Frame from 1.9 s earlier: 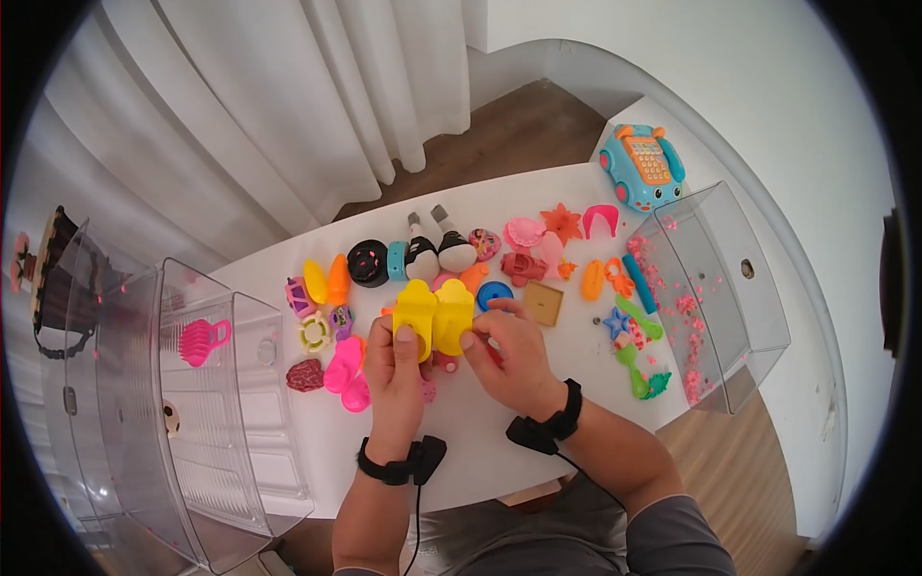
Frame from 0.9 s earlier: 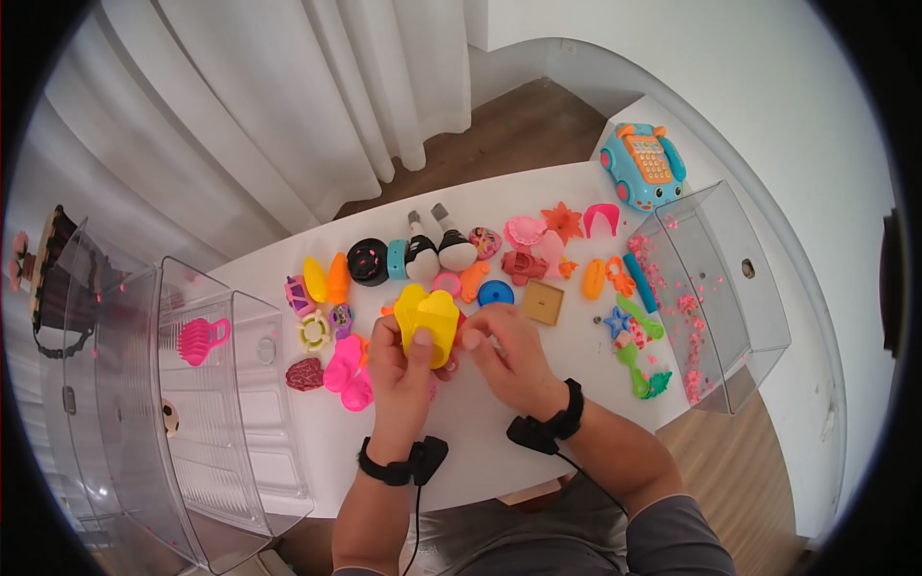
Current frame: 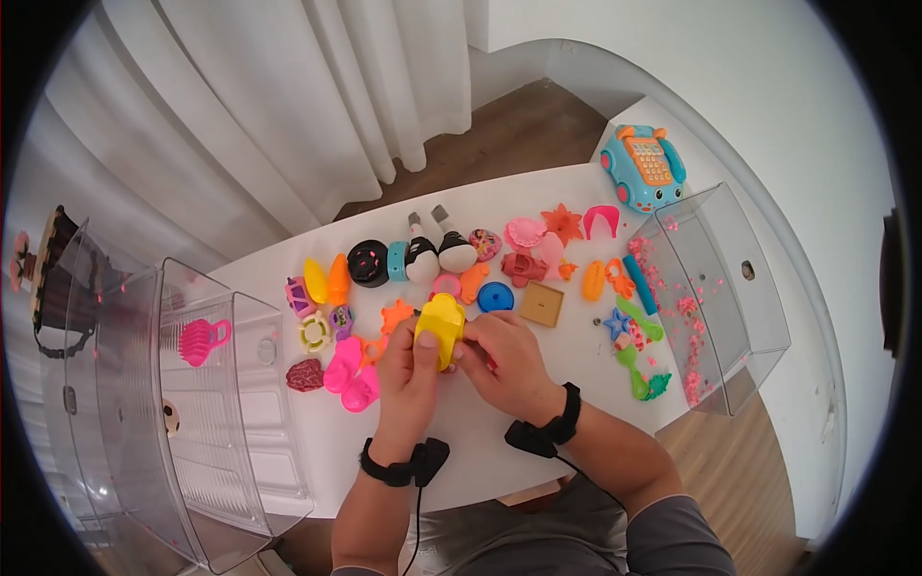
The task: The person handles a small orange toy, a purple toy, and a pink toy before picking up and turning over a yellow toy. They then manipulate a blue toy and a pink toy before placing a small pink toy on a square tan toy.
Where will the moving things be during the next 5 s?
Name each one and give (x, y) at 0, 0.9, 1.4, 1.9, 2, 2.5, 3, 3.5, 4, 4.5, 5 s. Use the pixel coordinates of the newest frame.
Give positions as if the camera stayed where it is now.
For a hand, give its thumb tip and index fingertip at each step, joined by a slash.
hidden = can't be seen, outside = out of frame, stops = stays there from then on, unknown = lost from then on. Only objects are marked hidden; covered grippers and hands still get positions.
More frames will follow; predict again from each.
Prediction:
yellow two-piece plastic toy: (441, 328) (454, 318) (456, 342) (449, 342) (445, 341) (441, 341) (449, 327) (450, 372) (457, 386) (459, 361) (446, 338)
left hand: (425, 330)/(435, 324) (438, 338)/(432, 314) (398, 325)/(443, 328) (457, 348)/(460, 325) (460, 350)/(458, 325) (426, 341)/(435, 322) (420, 333)/(439, 320) (427, 338)/(452, 326) (450, 349)/(460, 341) (441, 340)/(449, 320) (422, 328)/(430, 301)
right hand: (459, 348)/(464, 339) (488, 323)/(493, 313) (499, 322)/(494, 315) (477, 332)/(481, 320) (474, 333)/(479, 321) (457, 351)/(459, 333) (474, 332)/(473, 324) (483, 348)/(454, 322) (468, 353)/(465, 329) (461, 345)/(474, 313) (445, 367)/(448, 317)

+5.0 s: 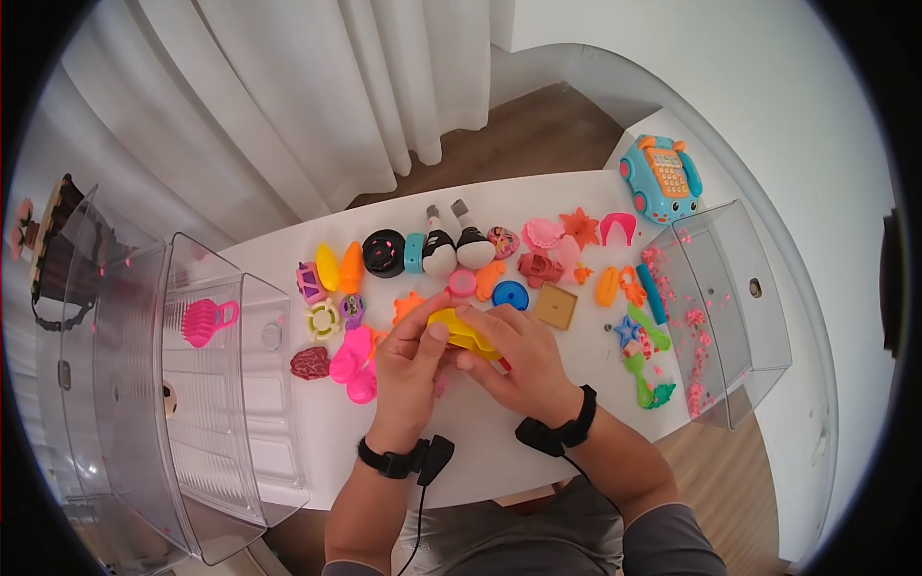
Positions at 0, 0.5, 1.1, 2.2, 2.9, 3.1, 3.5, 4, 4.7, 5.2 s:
yellow two-piece plastic toy: (462, 334) (468, 337) (475, 333) (473, 335) (469, 328) (485, 323) (476, 344) (461, 333) (467, 335) (474, 335)
left hand: (440, 322)/(447, 295) (443, 328)/(451, 301) (444, 329)/(446, 304) (442, 320)/(450, 313) (448, 332)/(440, 297) (461, 341)/(446, 295) (481, 360)/(465, 302) (452, 331)/(443, 298) (448, 330)/(448, 305) (458, 334)/(449, 305)
right hand: (459, 364)/(468, 313) (465, 360)/(469, 318) (479, 346)/(480, 316) (472, 352)/(477, 317) (492, 335)/(492, 308) (523, 310)/(512, 316) (493, 331)/(500, 338) (463, 367)/(474, 318) (470, 360)/(483, 325) (473, 352)/(487, 325)

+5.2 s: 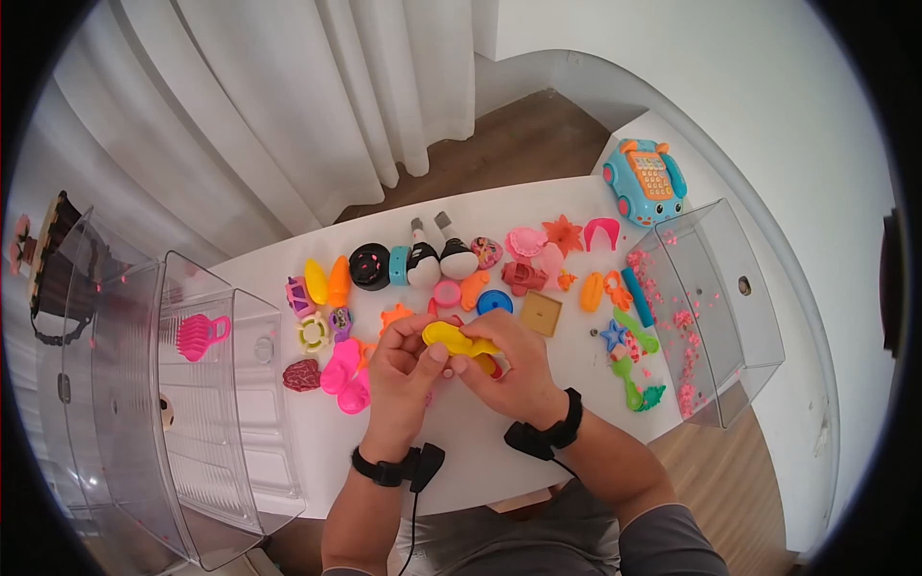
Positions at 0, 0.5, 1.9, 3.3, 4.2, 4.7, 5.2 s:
yellow two-piece plastic toy: (457, 344) (451, 340) (442, 357) (449, 347) (454, 345) (452, 350) (427, 368)
left hand: (440, 343)/(432, 316) (433, 340)/(421, 311) (443, 347)/(431, 310) (444, 350)/(429, 316) (436, 350)/(421, 314) (442, 355)/(426, 316) (399, 343)/(420, 315)
right hand: (456, 361)/(468, 334) (461, 356)/(472, 327) (455, 380)/(452, 315) (447, 377)/(461, 342) (450, 376)/(467, 345) (449, 379)/(464, 345) (454, 388)/(464, 340)

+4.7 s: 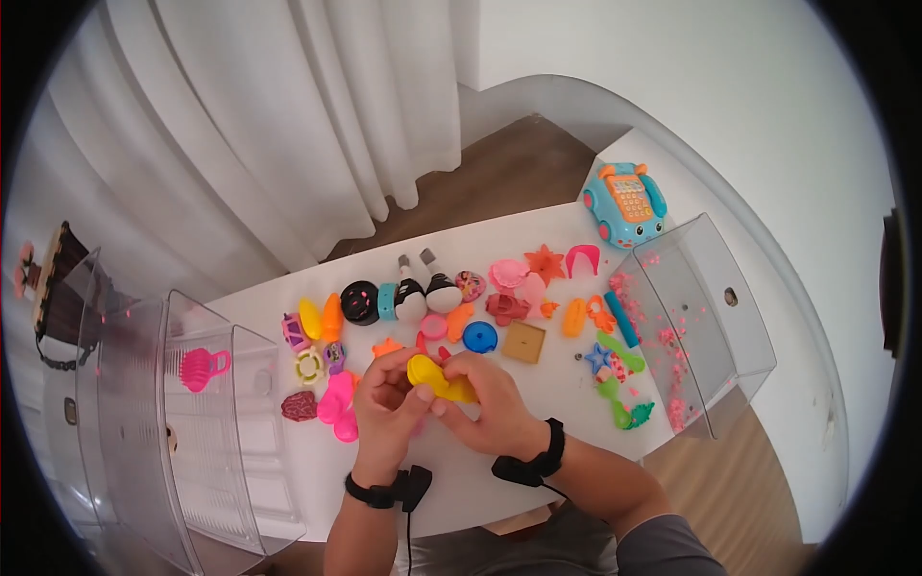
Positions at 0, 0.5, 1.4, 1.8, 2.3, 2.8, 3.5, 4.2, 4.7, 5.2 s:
yellow two-piece plastic toy: (436, 380) (413, 397) (440, 415) (442, 411) (440, 408) (439, 408) (434, 400) (434, 388) stops
left hand: (427, 385)/(412, 349) (386, 375)/(406, 349) (411, 392)/(440, 369) (406, 388)/(436, 373) (415, 396)/(433, 388) (398, 384)/(443, 381) (419, 395)/(419, 390) (448, 402)/(420, 393) stops
right hand: (436, 407)/(448, 375) (440, 415)/(446, 371) (429, 424)/(440, 380) (430, 423)/(444, 377) (431, 418)/(446, 373) (432, 416)/(446, 375) (431, 423)/(440, 372) (440, 423)/(430, 366) (446, 403)/(428, 356) (452, 400)/(434, 357)

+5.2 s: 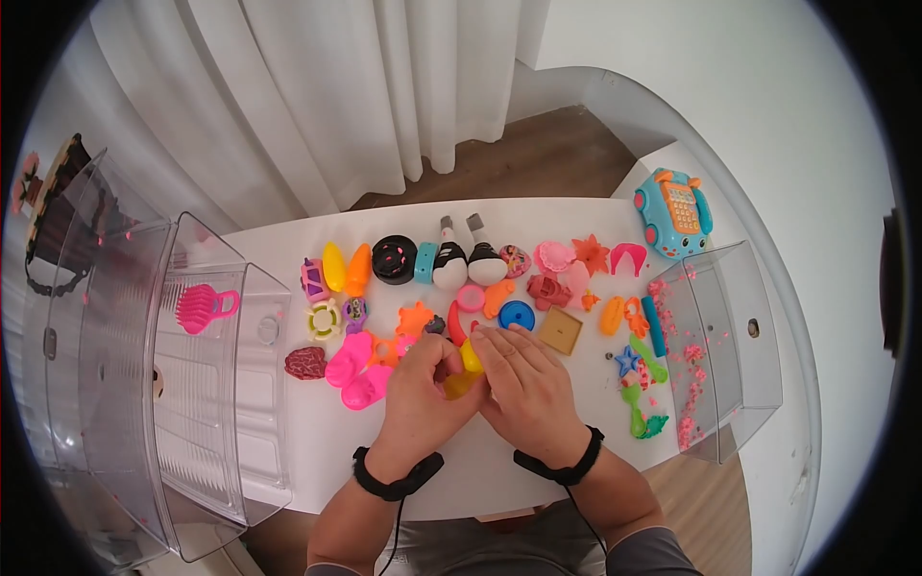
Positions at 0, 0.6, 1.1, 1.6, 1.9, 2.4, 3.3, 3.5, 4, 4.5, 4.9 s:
yellow two-piece plastic toy: (465, 366) (468, 369) (470, 371) (471, 370) (473, 370) (471, 370) (463, 373) (460, 373) (465, 368) (463, 386) (470, 391)
left hand: (484, 380)/(456, 369) (487, 384)/(458, 368) (487, 382)/(462, 363) (490, 380)/(464, 369) (495, 381)/(467, 359) (492, 379)/(465, 344) (484, 383)/(455, 357) (481, 385)/(454, 368) (465, 376)/(453, 363) (431, 363)/(480, 352) (440, 370)/(485, 356)
right hand: (486, 382)/(480, 332) (483, 383)/(483, 332) (489, 380)/(487, 333) (488, 380)/(491, 329) (490, 380)/(497, 330) (488, 382)/(492, 328) (482, 390)/(488, 337) (480, 391)/(485, 334) (479, 397)/(492, 327) (470, 405)/(484, 330) (479, 394)/(485, 334)

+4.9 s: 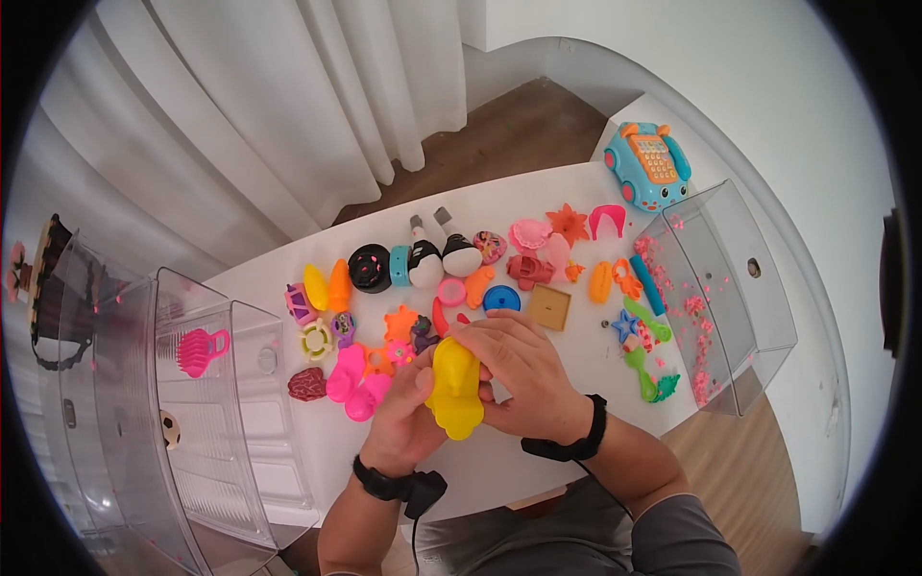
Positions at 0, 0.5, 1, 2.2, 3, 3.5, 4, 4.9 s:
yellow two-piece plastic toy: (455, 386) (462, 389) (456, 381) (456, 381) (451, 370) (465, 371) (474, 377) (459, 360)
left hand: (419, 370)/(468, 349) (429, 376)/(474, 347) (422, 354)/(465, 343) (429, 360)/(471, 347) (424, 350)/(458, 345) (451, 363)/(454, 367) (480, 380)/(466, 378) (478, 377)/(457, 377)
right hand: (468, 387)/(456, 328) (467, 383)/(460, 329) (456, 393)/(453, 328) (462, 386)/(456, 320) (464, 389)/(457, 314) (481, 354)/(475, 316) (479, 351)/(481, 342) (478, 382)/(466, 325)

